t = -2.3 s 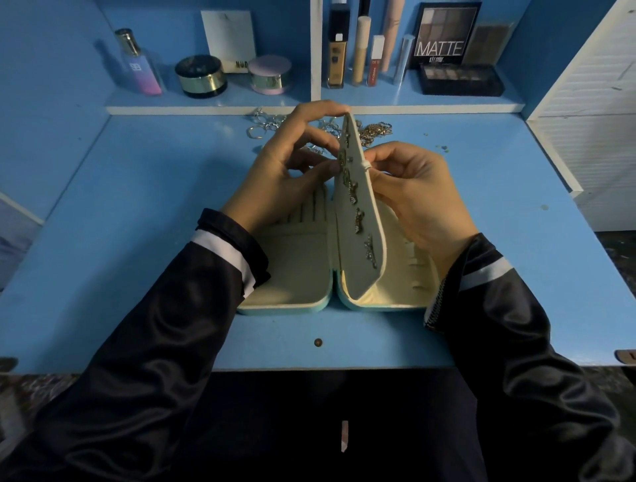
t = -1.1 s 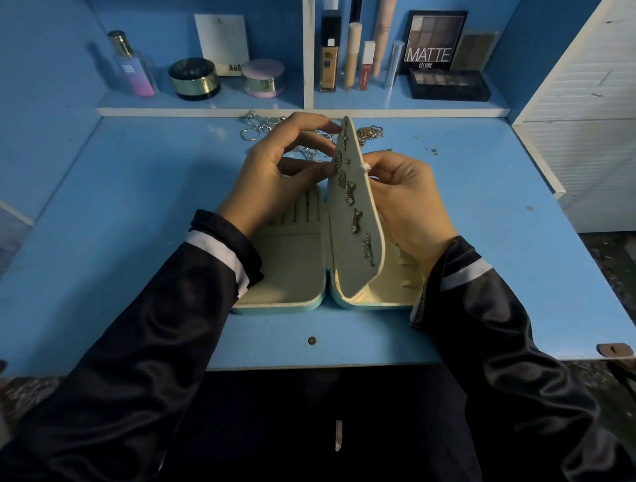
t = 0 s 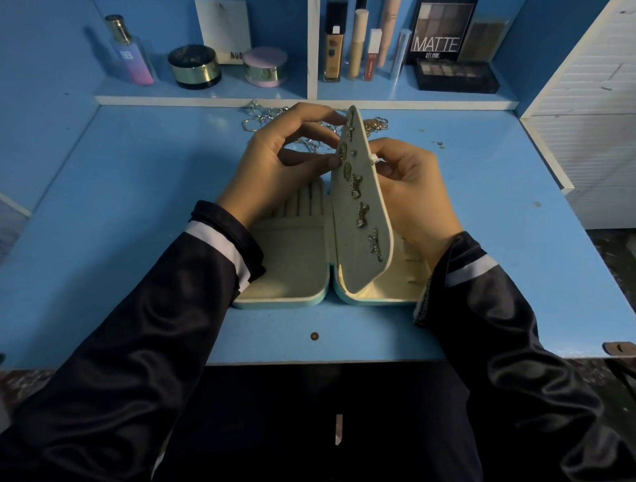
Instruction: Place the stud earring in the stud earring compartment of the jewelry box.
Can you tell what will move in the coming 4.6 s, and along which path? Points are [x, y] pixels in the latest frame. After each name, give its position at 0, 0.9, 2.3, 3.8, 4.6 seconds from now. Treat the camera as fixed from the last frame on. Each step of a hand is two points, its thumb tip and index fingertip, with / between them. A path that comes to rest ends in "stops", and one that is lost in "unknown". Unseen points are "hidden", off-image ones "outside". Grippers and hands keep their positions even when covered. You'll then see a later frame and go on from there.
cream hinged earring panel of the jewelry box: [360, 201] [353, 200] [365, 203] [384, 240] [384, 240]
left hand: [340, 157]/[342, 113] [335, 156]/[332, 112] [343, 160]/[348, 125] [391, 152]/[395, 151] [396, 140]/[400, 140]
right hand: [349, 168]/[347, 163] [348, 166]/[346, 161] [389, 131]/[382, 109] [443, 166]/[436, 162] [449, 146]/[447, 144]

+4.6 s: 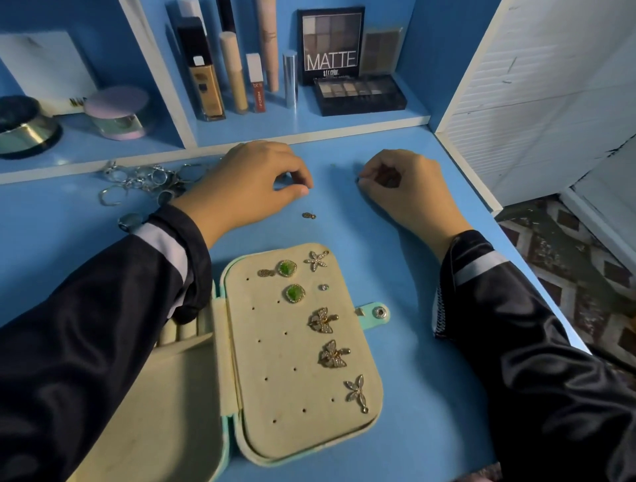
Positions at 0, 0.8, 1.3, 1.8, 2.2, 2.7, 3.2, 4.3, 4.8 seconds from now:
cream hinged earring panel of the jewelry box: [298, 350] [298, 350] [298, 350] [298, 350] [298, 350] [303, 346] [304, 351] [298, 375] [297, 368]
small silver stud earring: hidden [297, 178] hidden hidden hidden hidden hidden [310, 424] [316, 423]
left hand: [305, 185]/[309, 183] [296, 182]/[301, 172] [268, 220]/[276, 215] [244, 290]/[239, 297] [251, 329]/[246, 326] [267, 366]/[260, 352] [259, 369]/[271, 351] [304, 405]/[316, 432] [308, 404]/[325, 426]
right hand: [367, 181]/[364, 180] [384, 172]/[382, 178] [371, 230]/[370, 237] [356, 294]/[358, 302] [354, 302]/[357, 308] [358, 317]/[361, 326] [370, 338]/[368, 339] [374, 370]/[375, 378] [375, 370]/[369, 369]

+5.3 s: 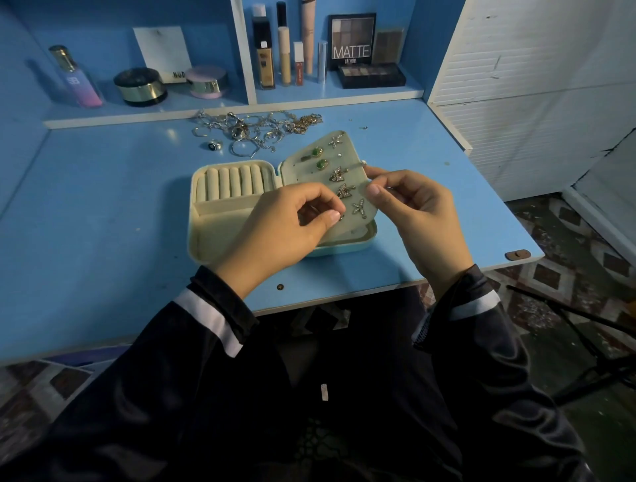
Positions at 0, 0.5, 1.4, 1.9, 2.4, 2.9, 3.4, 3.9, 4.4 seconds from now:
cream hinged earring panel of the jewelry box: [328, 183] [329, 186] [328, 189] [322, 177] [293, 163] stops
left hand: [335, 214]/[342, 214] [333, 213]/[335, 215] [341, 235]/[338, 212] [331, 218]/[324, 200] [301, 214]/[291, 207] [300, 217]/[292, 200] stops
right hand: [370, 190]/[370, 193] [372, 194]/[372, 196] [379, 198]/[378, 202] [380, 183]/[376, 186] [339, 199]/[338, 193] [322, 201]/[321, 195] [314, 199]/[310, 192] [310, 198]/[305, 191] [308, 199]/[304, 193]

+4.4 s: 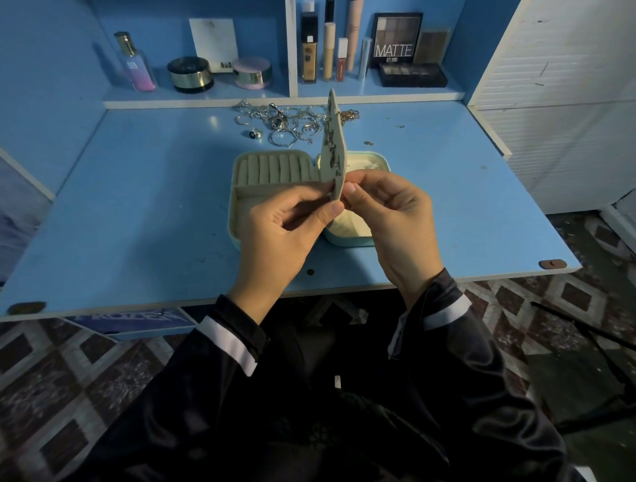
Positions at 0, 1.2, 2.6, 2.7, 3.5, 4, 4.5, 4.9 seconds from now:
cream hinged earring panel of the jewelry box: [333, 151] [334, 151] [345, 156] [349, 157] [362, 190] stops
left hand: [338, 204]/[333, 184] [335, 206]/[330, 180] [351, 203]/[344, 183] [354, 204]/[347, 181] [359, 205]/[354, 177] [360, 206]/[360, 176] [348, 137]/[355, 138] [362, 134]/[366, 128]
right hand: [346, 188]/[343, 182] [344, 190]/[346, 187] [385, 138]/[375, 120] [383, 140]/[372, 122] [409, 195]/[398, 178] [404, 205]/[399, 190] [408, 148]/[404, 151] [411, 130]/[409, 124]

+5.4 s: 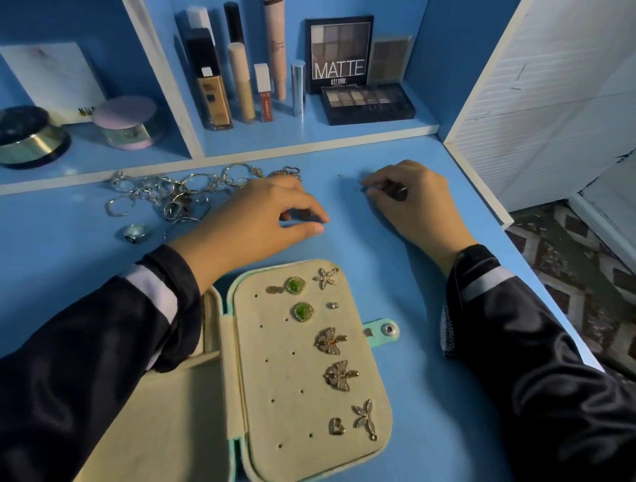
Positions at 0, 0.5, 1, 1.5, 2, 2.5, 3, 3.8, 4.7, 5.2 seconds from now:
small oblong gold stud earring: hidden hidden hidden hidden hidden hidden hidden hidden [291, 385] [305, 436]
left hand: [322, 224]/[328, 217] [289, 199]/[295, 198] [271, 175]/[277, 174] [252, 169]/[258, 160] [224, 177]/[230, 168] [209, 252]/[207, 260] [233, 300]/[229, 316] [257, 319]/[260, 317] [286, 376]/[295, 382] [300, 425]/[309, 441]
right hand: [375, 189]/[365, 183] [369, 187]/[359, 184] [365, 187]/[357, 187] [369, 183]/[363, 182] [360, 192]/[355, 195] [345, 256]/[343, 267] [345, 283]/[343, 292] [352, 290]/[351, 300] stops

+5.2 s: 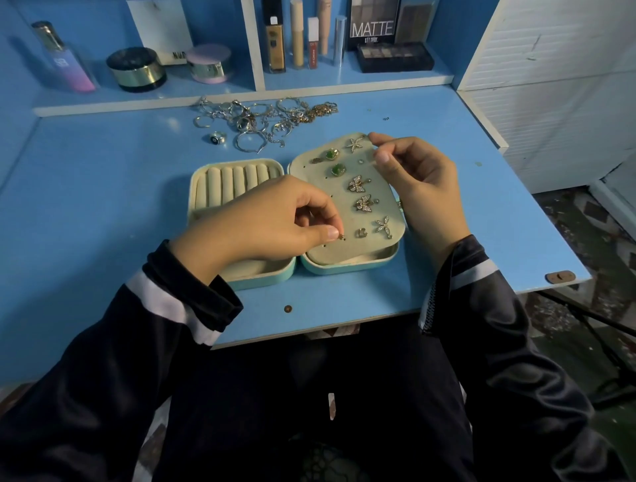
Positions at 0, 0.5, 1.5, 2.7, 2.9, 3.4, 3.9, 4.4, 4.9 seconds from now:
cream hinged earring panel of the jewelry box: [347, 200] [347, 200] [346, 199] [326, 184] [319, 180] [308, 177] [305, 178] stops
left hand: [337, 233]/[344, 237] [341, 238]/[347, 240] [337, 234]/[341, 234] [331, 243]/[317, 224] [324, 243]/[313, 222] [316, 247]/[307, 222] [312, 246]/[302, 221] stops
right hand: [378, 156]/[377, 159] [377, 156]/[377, 159] [391, 163]/[386, 165] [377, 164]/[372, 167] [367, 189]/[364, 189] [331, 223]/[331, 219] [326, 230]/[330, 224] [324, 231]/[322, 225] [320, 228]/[317, 223]

